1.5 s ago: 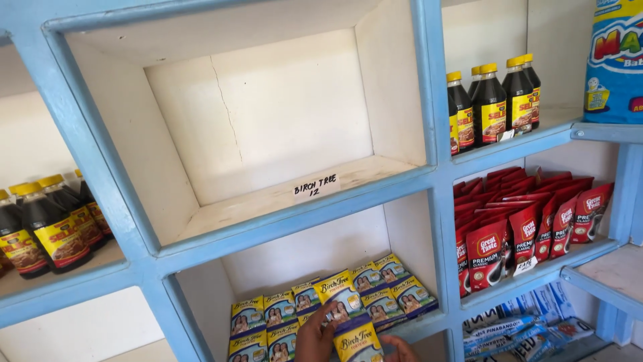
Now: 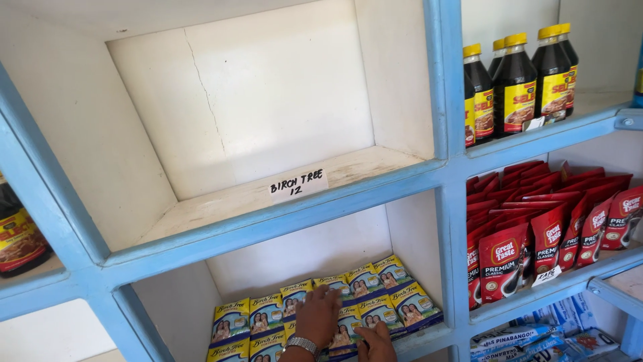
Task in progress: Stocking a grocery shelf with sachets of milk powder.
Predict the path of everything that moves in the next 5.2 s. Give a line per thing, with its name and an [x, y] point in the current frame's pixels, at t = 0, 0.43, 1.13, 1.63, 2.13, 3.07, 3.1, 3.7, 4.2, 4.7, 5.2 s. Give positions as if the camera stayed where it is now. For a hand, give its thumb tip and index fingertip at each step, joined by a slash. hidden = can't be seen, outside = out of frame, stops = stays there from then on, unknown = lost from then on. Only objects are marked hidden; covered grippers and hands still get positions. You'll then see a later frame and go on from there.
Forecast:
yellow Birch Tree twin milk sachet: [341, 310] [336, 303] [318, 296] stops
yellow Birch Tree twin milk sachet: hidden hidden outside outside outside outside outside [310, 321] [313, 297] stops
left hand: [337, 304]/[337, 294] [347, 308]/[344, 295] outside outside outside outside outside outside/[306, 352] [331, 341]/[327, 324] [325, 334]/[321, 320] [325, 340]/[321, 325]

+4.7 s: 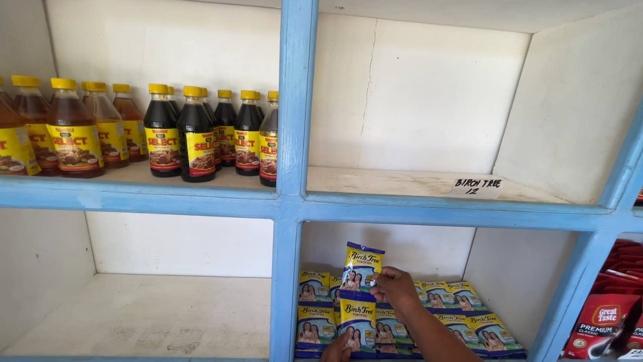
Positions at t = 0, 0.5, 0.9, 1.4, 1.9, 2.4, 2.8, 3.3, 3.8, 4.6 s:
yellow Birch Tree twin milk sachet: [359, 296] [357, 299] [355, 310] [355, 315] [355, 308] [356, 297] stops
left hand: [351, 340]/[349, 325] [348, 346]/[347, 330] [350, 355]/[350, 338] [352, 361]/[353, 342] outside/[345, 341] outside/[383, 359] outside outside outside outside
right hand: [375, 275]/[371, 276] [371, 276]/[370, 275] [365, 285]/[366, 283] [339, 297]/[340, 284] [351, 290]/[351, 289] outside outside outside outside outside

